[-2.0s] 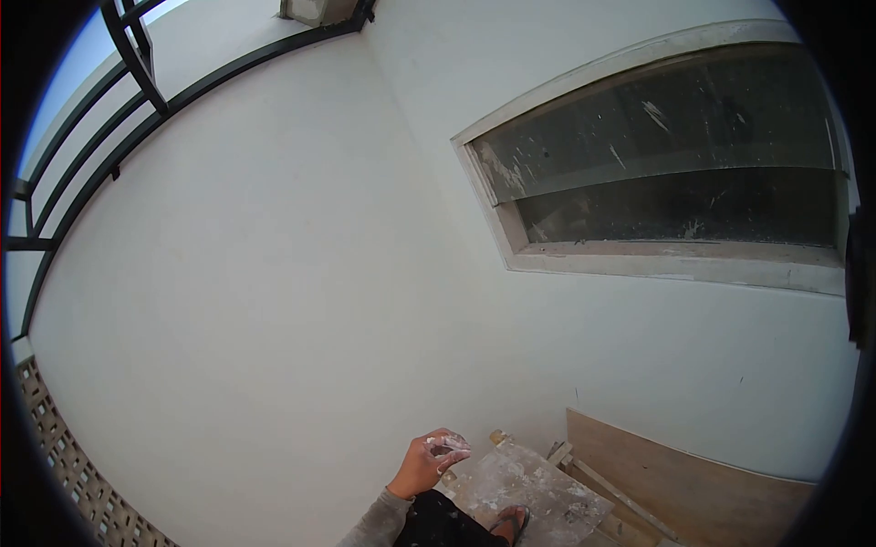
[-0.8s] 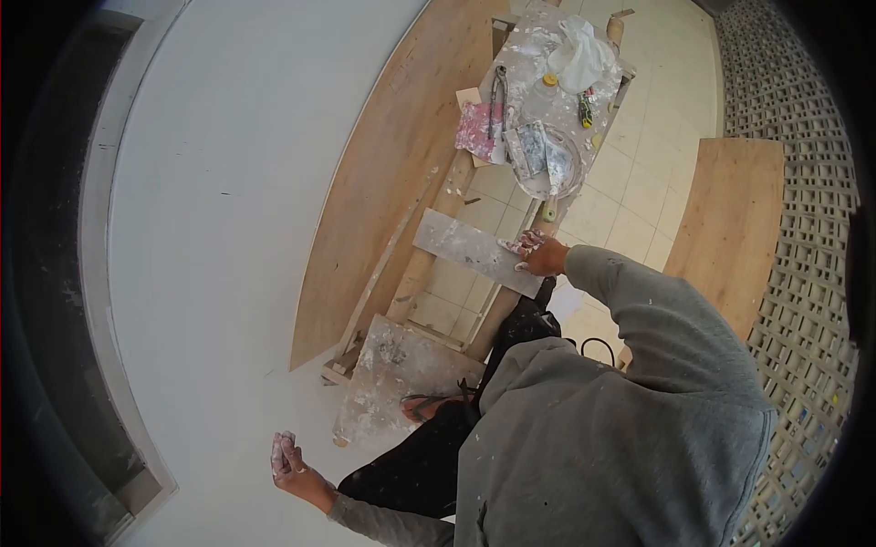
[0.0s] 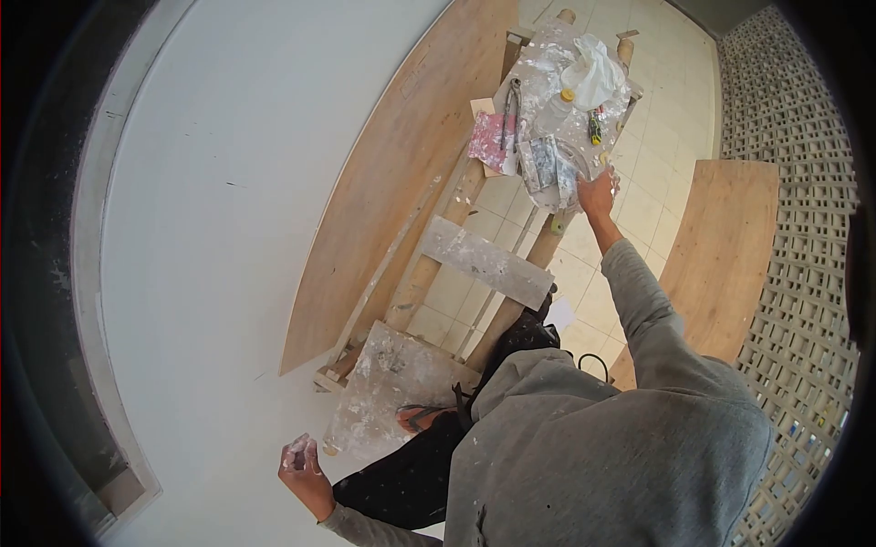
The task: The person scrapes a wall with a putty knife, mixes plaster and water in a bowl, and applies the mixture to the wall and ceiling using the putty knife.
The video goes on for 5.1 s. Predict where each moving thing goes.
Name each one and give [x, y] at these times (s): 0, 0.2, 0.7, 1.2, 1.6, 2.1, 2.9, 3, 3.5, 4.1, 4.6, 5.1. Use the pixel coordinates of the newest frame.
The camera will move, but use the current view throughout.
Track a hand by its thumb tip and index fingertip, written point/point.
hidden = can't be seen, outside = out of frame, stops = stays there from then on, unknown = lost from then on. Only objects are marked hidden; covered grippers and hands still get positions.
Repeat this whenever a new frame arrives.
round white plaster bowl: [557, 172] [556, 174] [556, 176] [491, 240] [379, 362] [371, 372] stops
green-handled putty knife: [565, 185] [566, 186] [569, 189] [513, 245] [392, 350] [380, 361] stops
flat rectangular metal scraper: [539, 163] [539, 164] [541, 163] [473, 231] [353, 383] [376, 414] [380, 432] stops
clear plastic water bottle: [556, 114] [556, 114] [556, 114] [556, 114] [556, 114] [556, 114] [556, 114] [559, 104] [387, 385] [393, 419] [401, 424] [401, 425]
yellow bottle cap: [567, 94] [567, 94] [567, 94] [567, 94] [567, 94] [567, 94] [567, 94] [567, 96] [374, 376] [377, 400] [380, 415] [376, 426]
left hand: [305, 444]/[303, 437] [339, 394]/[333, 384] [516, 248]/[512, 243] [444, 273]/[416, 257] [343, 398]/[337, 393] [357, 423]/[359, 419] [375, 437]/[368, 438] [376, 449]/[370, 449] [398, 404]/[364, 388] [407, 427]/[386, 419] [410, 435]/[399, 414] [412, 434]/[390, 420]
right hand: [580, 176]/[608, 166] [569, 179]/[588, 186] [556, 205]/[574, 201] [516, 272]/[526, 250] [411, 365]/[413, 330] [402, 372]/[392, 342] [546, 98]/[575, 92] [545, 96]/[568, 88] [395, 382]/[383, 355] [374, 413]/[376, 401] [401, 404]/[379, 407] [399, 421]/[376, 413]

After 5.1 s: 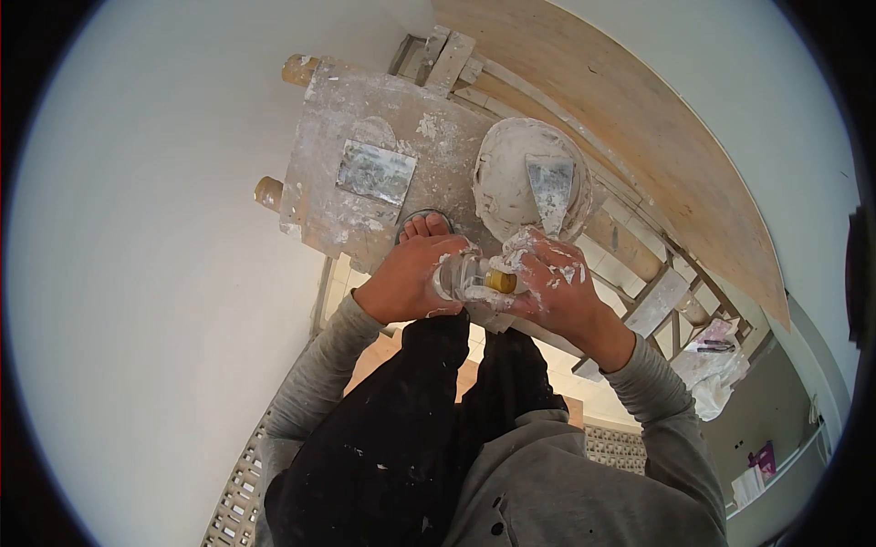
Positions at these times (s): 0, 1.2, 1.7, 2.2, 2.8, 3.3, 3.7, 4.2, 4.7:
clear plastic water bottle: [458, 276] [464, 260] [462, 262] [490, 285] [543, 291] [621, 307] [646, 340] [652, 357] [691, 387]
yellow bottle cap: [501, 280] [543, 244] [536, 271] [545, 299] [605, 318] [641, 337] [668, 382] [678, 413] hidden
left hand: [458, 313]/[469, 255] [466, 300]/[464, 243] [461, 289]/[467, 238] [483, 313]/[503, 263] [524, 313]/[548, 269] [603, 323]/[643, 288] [634, 349]/[664, 339] [640, 369]/[673, 352] [640, 191]/[623, 192]
right hand: [497, 302]/[512, 259] [541, 267]/[542, 237] [539, 292]/[542, 260] [549, 326]/[553, 291] [585, 331]/[596, 301] [621, 360]/[664, 334] [658, 361]/[644, 356] [669, 384]/[665, 387] [709, 406]/[707, 415]

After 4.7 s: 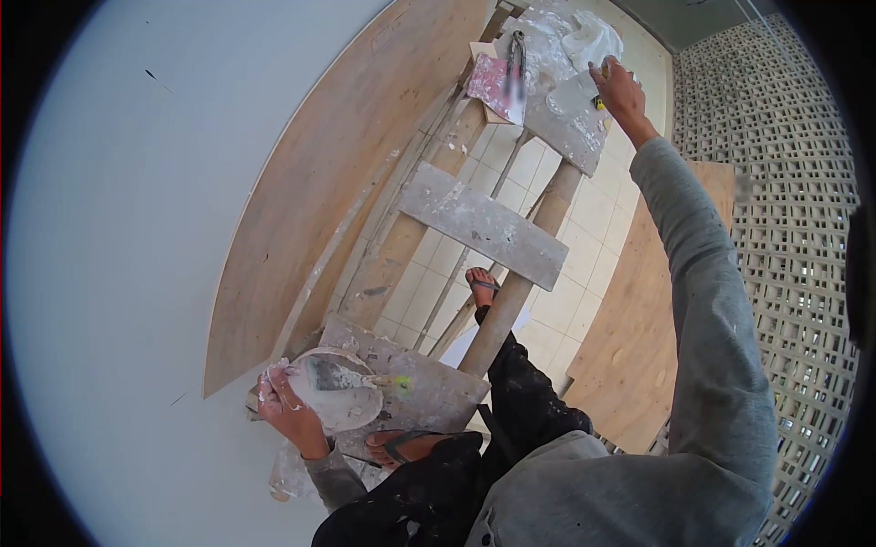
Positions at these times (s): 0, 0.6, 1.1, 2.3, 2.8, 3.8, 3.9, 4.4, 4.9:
green-handled putty knife: [346, 379] [346, 379] [319, 386] [316, 406] [311, 416] [348, 430] [348, 432] [352, 427] [345, 423]
clear plastic water bottle: [574, 93] [550, 107] stops
left hand: [276, 370]/[288, 370] [285, 426]/[278, 423] [300, 412]/[293, 405] [296, 415]/[293, 406] [300, 419]/[299, 414] [309, 424]/[312, 423] stops
right hand: [587, 69]/[603, 63] [418, 338]/[411, 317] [349, 408]/[333, 393] [341, 427]/[326, 414] [335, 443]/[325, 423] [368, 446]/[370, 430] [364, 444]/[366, 428] [371, 439]/[374, 425] [361, 434]/[365, 421]

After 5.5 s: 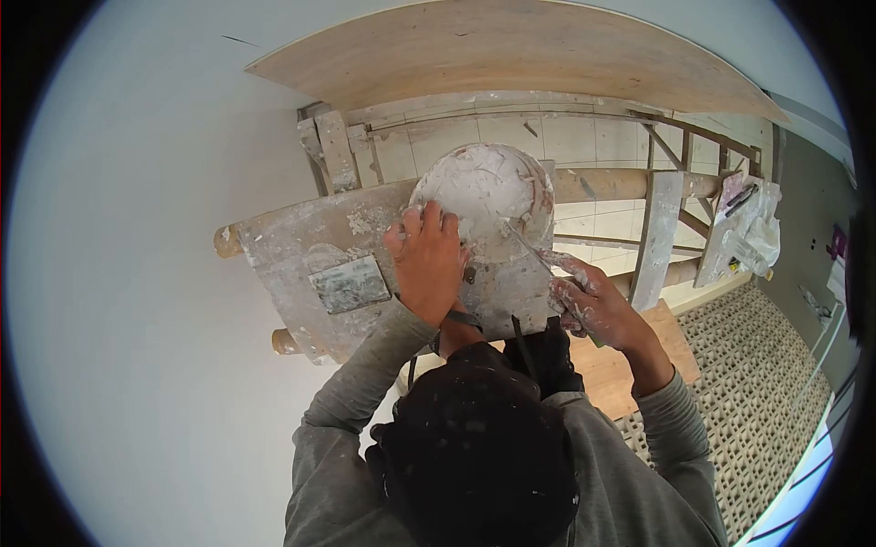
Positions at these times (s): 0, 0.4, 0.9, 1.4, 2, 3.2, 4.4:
round white plaster bowl: [480, 201] [480, 201] [480, 201] [482, 196] [481, 201] [482, 203] [491, 218]
green-handled putty knife: [531, 250] [530, 226] [488, 182] [476, 184] [464, 201] [506, 191] [541, 263]
left hand: [462, 249]/[454, 219] [446, 273]/[438, 252] [412, 278]/[389, 250] [423, 216]/[412, 193] [420, 214]/[415, 199] [419, 212]/[412, 197] [423, 216]/[427, 190]
right hand: [554, 281]/[545, 271] [556, 281]/[555, 249] [516, 233]/[519, 197] [498, 247]/[490, 221] [484, 257]/[469, 226] [530, 247]/[520, 207] [547, 298]/[554, 272]

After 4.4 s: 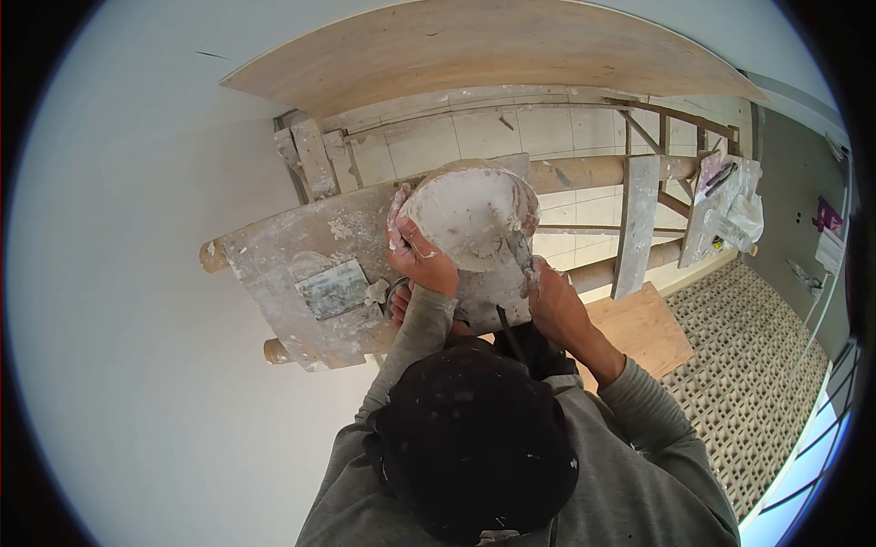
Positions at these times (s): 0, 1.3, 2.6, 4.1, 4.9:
round white plaster bowl: [468, 215] [470, 222] [472, 200] [486, 205] [471, 182]
green-handled putty knife: [521, 254] [481, 280] [483, 218] [503, 243] [475, 249]
left hand: [401, 217]/[404, 192] [400, 221]/[405, 196] [405, 214]/[407, 194] [428, 225]/[424, 186] [391, 194]/[411, 185]
right hand: [530, 289]/[535, 263] [482, 296]/[479, 302] [506, 268]/[493, 232] [519, 290]/[521, 265] [514, 308]/[503, 280]

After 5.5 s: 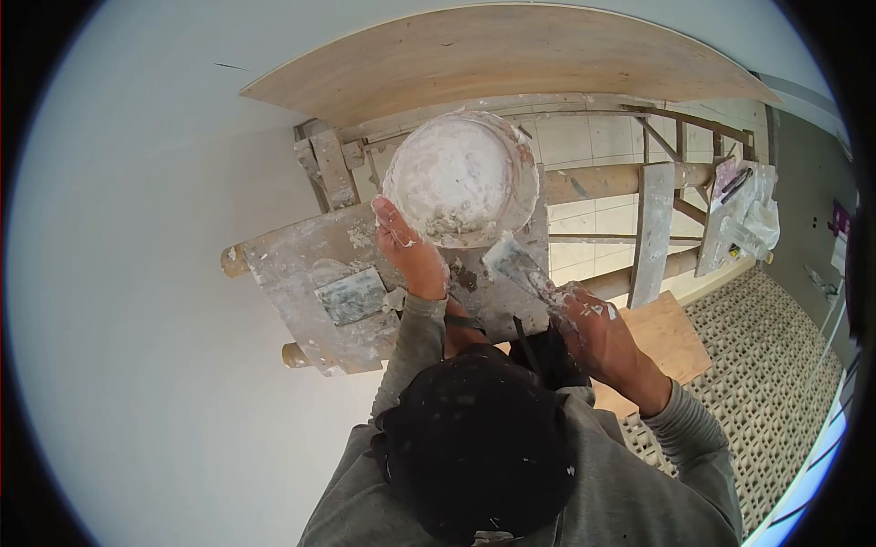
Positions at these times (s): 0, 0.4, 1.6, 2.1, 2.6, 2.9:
round white plaster bowl: [460, 179] [471, 184] [480, 175] [489, 185] [497, 195] [474, 184]
green-handled putty knife: [521, 271] [522, 242] [543, 230] [504, 256] [505, 269] [499, 270]
left hand: [375, 203]/[401, 185] [398, 209]/[398, 177] [389, 205]/[404, 175] [394, 210]/[403, 168] [393, 216]/[411, 175] [371, 225]/[392, 191]
right hand: [565, 323]/[552, 293] [550, 277]/[552, 247] [566, 282]/[565, 247] [529, 283]/[517, 280] [529, 291]/[518, 300] [529, 296]/[518, 302]

